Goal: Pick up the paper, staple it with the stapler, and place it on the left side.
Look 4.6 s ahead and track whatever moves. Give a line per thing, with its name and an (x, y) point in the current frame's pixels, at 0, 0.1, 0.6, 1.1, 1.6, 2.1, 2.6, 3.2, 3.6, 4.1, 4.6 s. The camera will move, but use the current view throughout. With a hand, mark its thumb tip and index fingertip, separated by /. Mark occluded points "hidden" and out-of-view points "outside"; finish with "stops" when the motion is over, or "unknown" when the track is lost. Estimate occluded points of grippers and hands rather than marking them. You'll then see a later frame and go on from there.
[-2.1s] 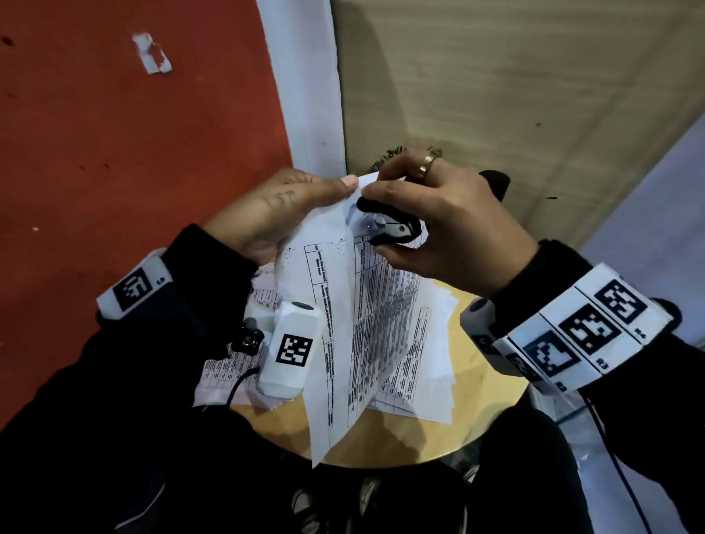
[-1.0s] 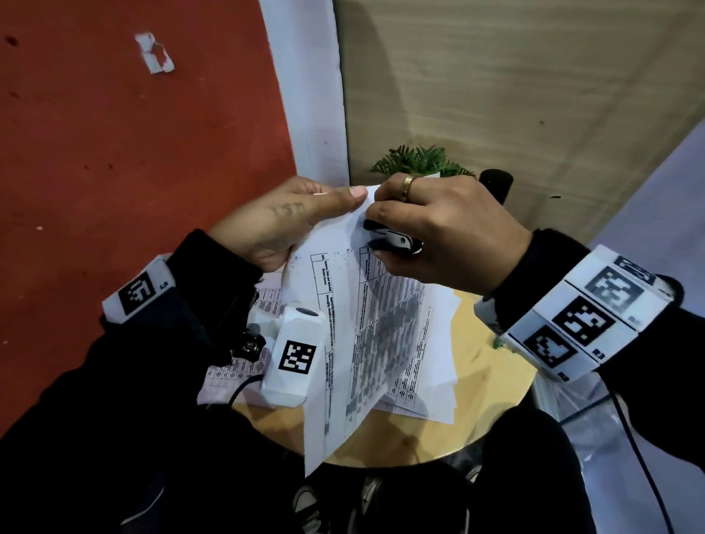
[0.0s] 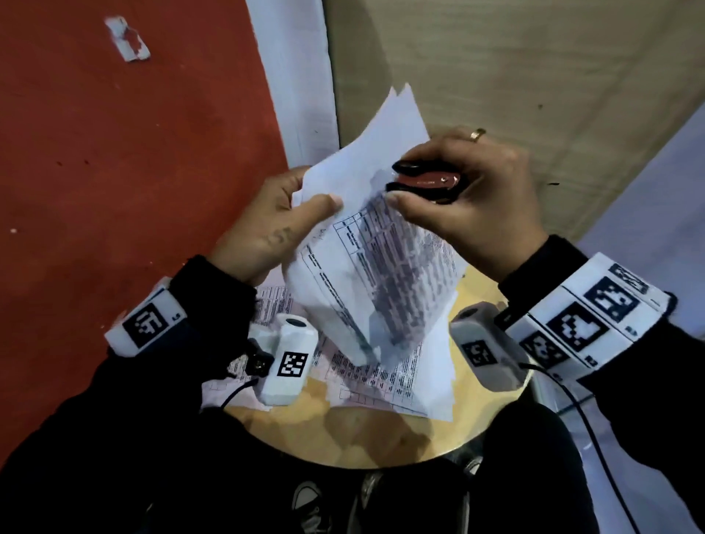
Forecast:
black claw staple remover: (427, 182) (436, 185) (425, 201) (415, 206) (389, 211) (385, 233) (382, 233) (405, 203) (429, 184) (450, 228) (417, 228)
printed paper set: (374, 242) (370, 236) (352, 243) (374, 257) (366, 310) (347, 320) (349, 319) (381, 296) (385, 250) (345, 247) (344, 247)
left hand: (347, 197)/(353, 184) (343, 199)/(350, 188) (337, 202)/(335, 200) (372, 206)/(351, 214) (367, 231)/(370, 223) (361, 246)/(364, 230) (359, 238)/(376, 231) (374, 213)/(374, 203) (367, 190)/(344, 206) (323, 195)/(308, 206) (313, 200)/(313, 186)
right hand: (382, 189)/(395, 165) (394, 194)/(407, 167) (396, 231)/(393, 188) (384, 232)/(385, 186) (374, 227)/(365, 186) (374, 245)/(352, 214) (372, 248)/(370, 224) (368, 218)/(377, 189) (395, 189)/(410, 176) (416, 243)/(431, 227) (411, 247)/(397, 221)

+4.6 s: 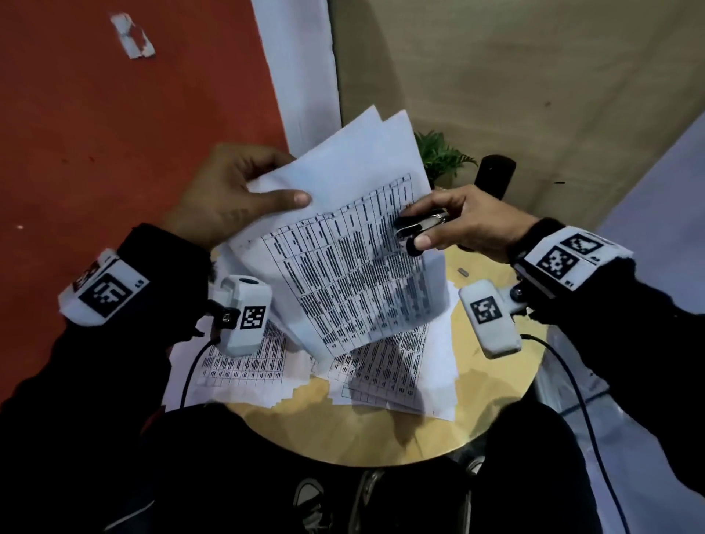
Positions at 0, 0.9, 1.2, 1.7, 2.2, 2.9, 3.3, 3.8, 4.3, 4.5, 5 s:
black claw staple remover: (421, 227) (400, 328) (407, 347) (417, 353) (415, 352) (432, 321) (448, 257) (458, 234) (512, 220) (512, 191) (424, 216)
printed paper set: (347, 244) (268, 319) (262, 338) (245, 318) (236, 316) stops
printed paper set: (383, 369) (383, 369) (383, 369) (383, 369) (396, 308) (405, 285) (410, 244) (423, 241) (413, 222) (411, 216) (330, 235)
left hand: (316, 197)/(316, 183) (225, 299)/(220, 289) (214, 305)/(205, 291) (283, 356)/(265, 311) (363, 324)/(345, 313) (355, 307)/(346, 306) (347, 282)/(341, 274) (319, 239)/(316, 229) (341, 221)/(344, 217) (329, 205)/(324, 187) (322, 200)/(292, 189)
right hand: (415, 246)/(401, 219) (383, 326)/(394, 321) (392, 352)/(405, 348) (406, 361)/(422, 357) (404, 360)/(422, 359) (424, 320)/(431, 316) (454, 257)/(444, 250) (482, 239)/(455, 217) (574, 240)/(497, 197) (549, 212)/(504, 176) (401, 245)/(392, 199)

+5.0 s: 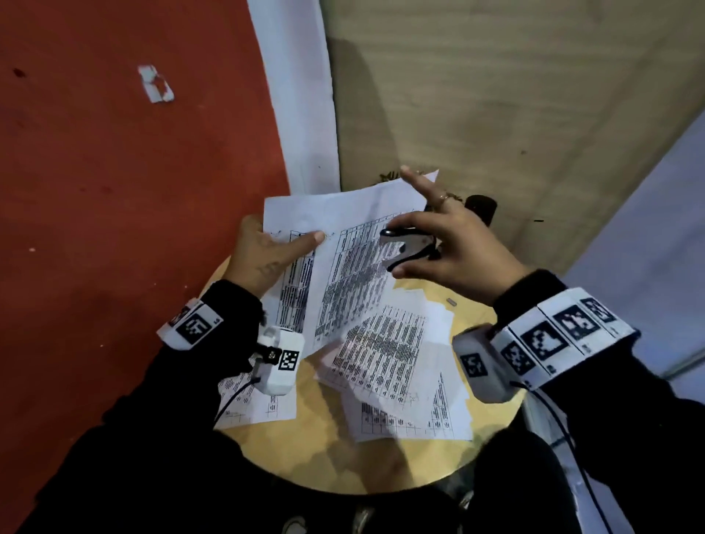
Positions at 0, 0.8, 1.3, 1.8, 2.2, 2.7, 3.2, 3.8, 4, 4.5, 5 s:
black claw staple remover: (413, 248) (418, 240) (413, 247) (372, 233) (370, 242) (367, 250) (380, 253) (388, 232) (414, 217) (401, 228) (379, 239)
printed paper set: (342, 259) (358, 263) (370, 279) (347, 308) (323, 346) (316, 369) (335, 360) (345, 324) (356, 277) (339, 278) (349, 299)
left hand: (324, 232)/(299, 222) (346, 203)/(315, 140) (348, 225)/(327, 226) (332, 214)/(325, 241) (355, 214)/(318, 245) (341, 218)/(349, 247) (352, 250)/(363, 246) (358, 222)/(342, 236) (334, 212)/(325, 224) (322, 216)/(317, 218) (341, 241)/(330, 243)
right hand: (393, 272)/(385, 233) (402, 271)/(387, 229) (398, 277)/(380, 236) (353, 255)/(355, 206) (354, 261)/(342, 214) (355, 261)/(339, 223) (354, 263)/(353, 233) (357, 240)/(366, 209) (388, 224)/(394, 197) (381, 259)/(378, 220) (360, 264)/(357, 222)

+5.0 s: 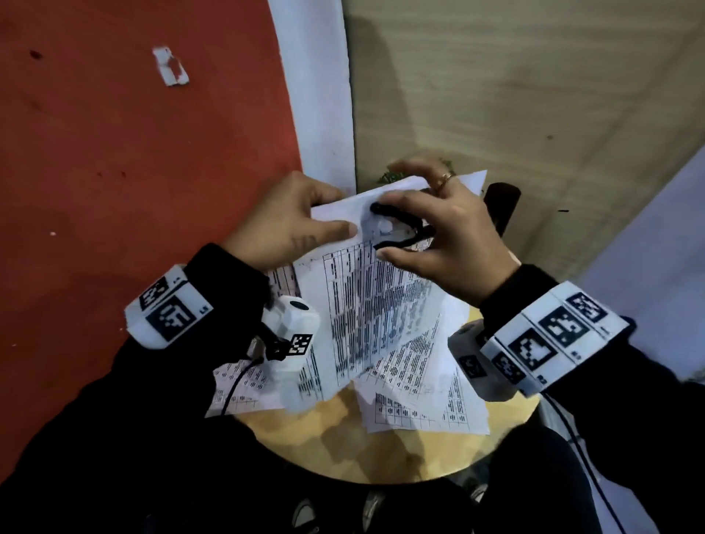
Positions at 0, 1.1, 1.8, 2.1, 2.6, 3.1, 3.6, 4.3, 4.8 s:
black claw staple remover: (401, 226) (389, 238) (386, 246) (386, 243) (400, 228) (446, 228) (412, 270) (380, 271) (413, 374)
printed paper set: (369, 288) (337, 349) (334, 374) (342, 341) (355, 327) (337, 301) (348, 274) (290, 269) (259, 336)
left hand: (360, 228)/(349, 230) (354, 215)/(342, 242) (354, 226)/(349, 247) (369, 256)/(361, 246) (372, 233)/(367, 238) (344, 228)/(337, 236) (325, 237)/(327, 226) (238, 261)/(229, 243) (248, 310)/(219, 274)
right hand: (379, 252)/(378, 208) (380, 250)/(366, 218) (367, 246)/(362, 224) (365, 247)/(358, 225) (372, 236)/(375, 207) (415, 235)/(429, 229) (400, 289)/(394, 260) (367, 269)/(374, 268) (402, 380)/(417, 377)

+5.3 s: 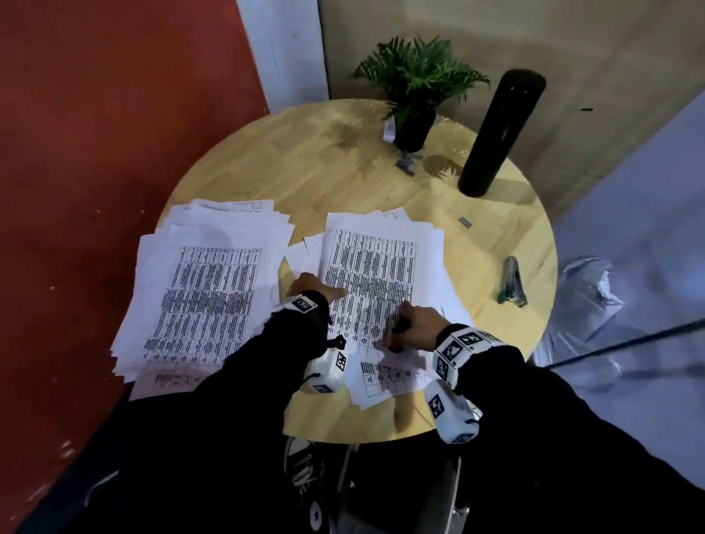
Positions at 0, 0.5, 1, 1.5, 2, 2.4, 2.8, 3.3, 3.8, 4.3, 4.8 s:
black claw staple remover: (399, 331) (397, 329) (401, 317) (460, 179) (507, 183) (547, 162) (516, 158) (334, 190) (373, 200) (370, 212) (390, 205)
printed paper set: (374, 284) (373, 281) (373, 274) (366, 185) (352, 205) (341, 267) (248, 304) (201, 424) (304, 515) (275, 513) outside
left hand: (348, 287)/(310, 289) (333, 270)/(314, 276) (335, 283)/(316, 271) (308, 224)/(303, 201) (240, 82)/(181, 28) (253, 130)/(256, 134) (219, 115)/(224, 165) (271, 174)/(262, 195) (271, 153)/(263, 175) (293, 180)/(294, 208) (325, 279)/(342, 232)
right hand: (387, 340)/(404, 325) (379, 337)/(400, 326) (385, 323)/(395, 313) (456, 186)/(448, 160) (540, 213)/(477, 145) (648, 185)/(542, 118) (582, 108)/(493, 98) (306, 249)/(263, 117) (329, 261)/(295, 122) (329, 250)/(291, 152) (332, 234)/(332, 162)

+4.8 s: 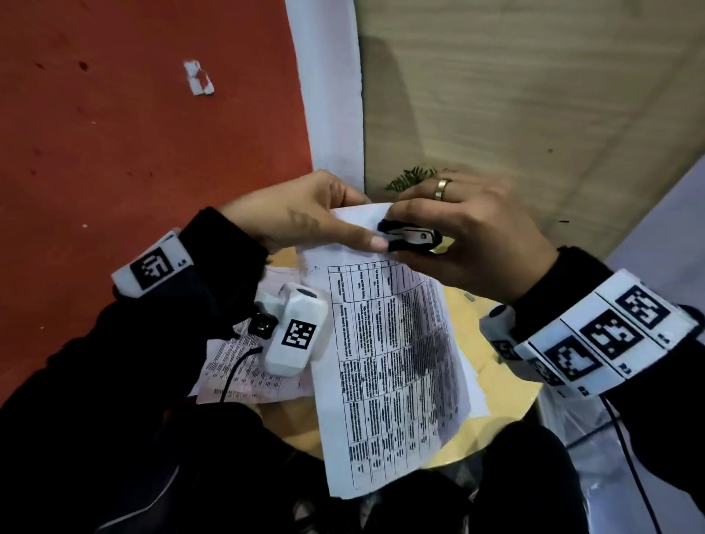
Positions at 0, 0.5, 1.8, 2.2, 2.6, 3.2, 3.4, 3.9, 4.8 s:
black claw staple remover: (410, 236) (422, 224) (411, 226) (434, 224) (448, 210) (433, 206) (478, 178) (395, 231) (392, 238)
printed paper set: (383, 347) (367, 334) (363, 332) (355, 271) (337, 271) (360, 292) (349, 291) (333, 304) (344, 368)
left hand: (387, 252)/(391, 243) (401, 224)/(379, 233) (382, 229)/(370, 235) (354, 220)/(358, 219) (344, 217)/(352, 214) (373, 242)/(347, 231) (366, 237)/(345, 236) (380, 200)/(332, 234) (376, 221)/(347, 243)
right hand: (386, 245)/(389, 219) (393, 240)/(400, 193) (377, 227)/(374, 223) (424, 227)/(433, 236) (440, 215)/(442, 214) (401, 217)/(403, 213) (430, 165)/(428, 163) (360, 267)/(371, 206) (372, 268)/(375, 206)

